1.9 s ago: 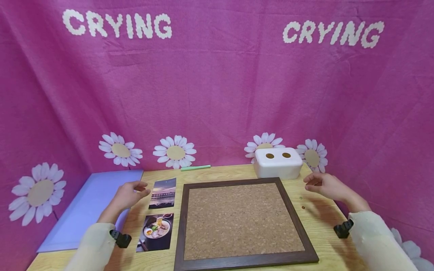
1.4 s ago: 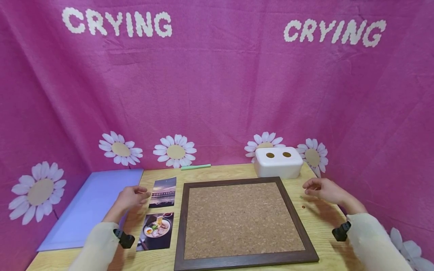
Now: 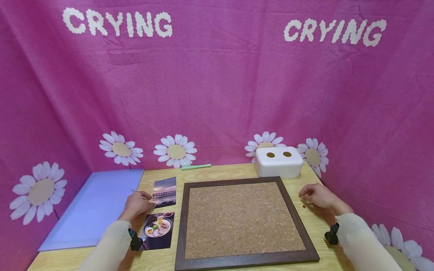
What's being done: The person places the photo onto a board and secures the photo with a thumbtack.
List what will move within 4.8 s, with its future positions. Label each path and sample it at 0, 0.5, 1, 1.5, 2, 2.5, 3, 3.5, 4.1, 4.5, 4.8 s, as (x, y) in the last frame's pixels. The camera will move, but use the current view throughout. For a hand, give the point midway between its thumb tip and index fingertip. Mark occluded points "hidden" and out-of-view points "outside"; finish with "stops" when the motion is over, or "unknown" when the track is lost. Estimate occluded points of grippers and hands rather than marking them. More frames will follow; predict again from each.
sunset bridge photo: (164, 192) (163, 191) (163, 191) (161, 190) (164, 187) (172, 189) (186, 194) (197, 199) (207, 209) (209, 212) (209, 212)
green thumbtack: (301, 196) (302, 197) (302, 197) (302, 194) (298, 188) (289, 184) (277, 184) (265, 185) (252, 187) (244, 190) (239, 192)
left hand: (158, 199) (158, 198) (157, 197) (156, 195) (158, 194) (166, 195) (178, 199) (189, 203) (199, 208) (201, 212) (201, 212)
right hand: (300, 195) (302, 195) (302, 195) (303, 192) (298, 185) (288, 182) (279, 182) (267, 182) (253, 186) (246, 190) (240, 192)

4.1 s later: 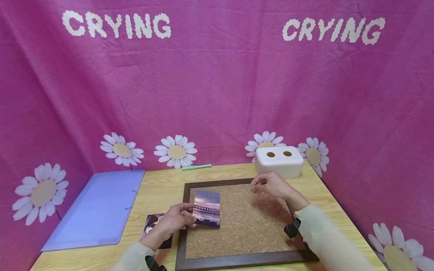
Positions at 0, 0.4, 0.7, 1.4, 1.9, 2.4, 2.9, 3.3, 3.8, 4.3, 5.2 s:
green thumbtack: (252, 187) (244, 189) (239, 192) (222, 195) (214, 197) (210, 198) stops
left hand: (199, 208) (201, 212) (201, 212) (203, 214) (203, 214) (203, 214) (204, 214) (204, 214) (204, 214) (204, 214) (185, 212)
right hand: (253, 186) (246, 190) (240, 192) (225, 194) (217, 194) (213, 195) (212, 195) (213, 195) (213, 194) (218, 193) (248, 187)

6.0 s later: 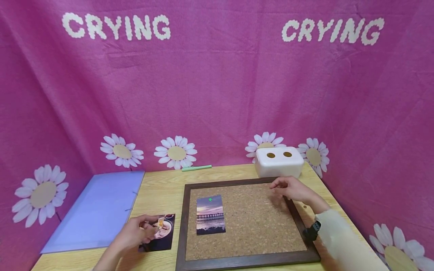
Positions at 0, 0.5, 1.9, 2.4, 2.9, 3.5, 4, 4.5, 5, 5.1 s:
ramen bowl photo: (160, 232) (160, 232) (159, 231) (158, 230) (157, 229) (159, 215) (171, 208) (193, 205) (211, 207) (216, 207)
red thumbtack: (304, 206) (304, 206) (304, 206) (304, 205) (304, 203) (304, 199) (299, 191) (291, 189) (285, 188) (284, 188)
left hand: (163, 221) (154, 226) (151, 231) (148, 230) (149, 231) (151, 218) (164, 210) (184, 205) (202, 204) (208, 204)
right hand: (272, 187) (287, 190) (302, 202) (303, 203) (304, 201) (305, 195) (298, 188) (292, 186) (286, 186) (284, 185)

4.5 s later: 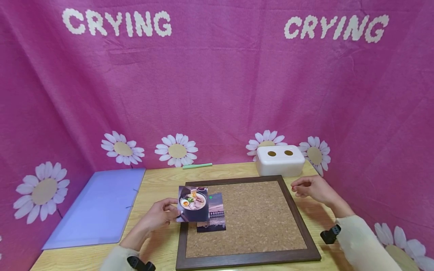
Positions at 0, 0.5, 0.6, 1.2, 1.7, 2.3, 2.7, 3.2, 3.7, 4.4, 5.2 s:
ramen bowl photo: (193, 204) (212, 206) (217, 206) (236, 207) (245, 206) (251, 207) (255, 207) stops
red thumbtack: (292, 187) (286, 187) (285, 187) (280, 185) (277, 186) (269, 188) (263, 190) (256, 195) (253, 196) stops
left hand: (185, 203) (203, 202) (208, 202) (226, 203) (235, 202) (243, 203) (245, 204) stops
right hand: (293, 185) (287, 184) (285, 184) (280, 183) (277, 183) (271, 185) (265, 188) (257, 193) (254, 194) stops

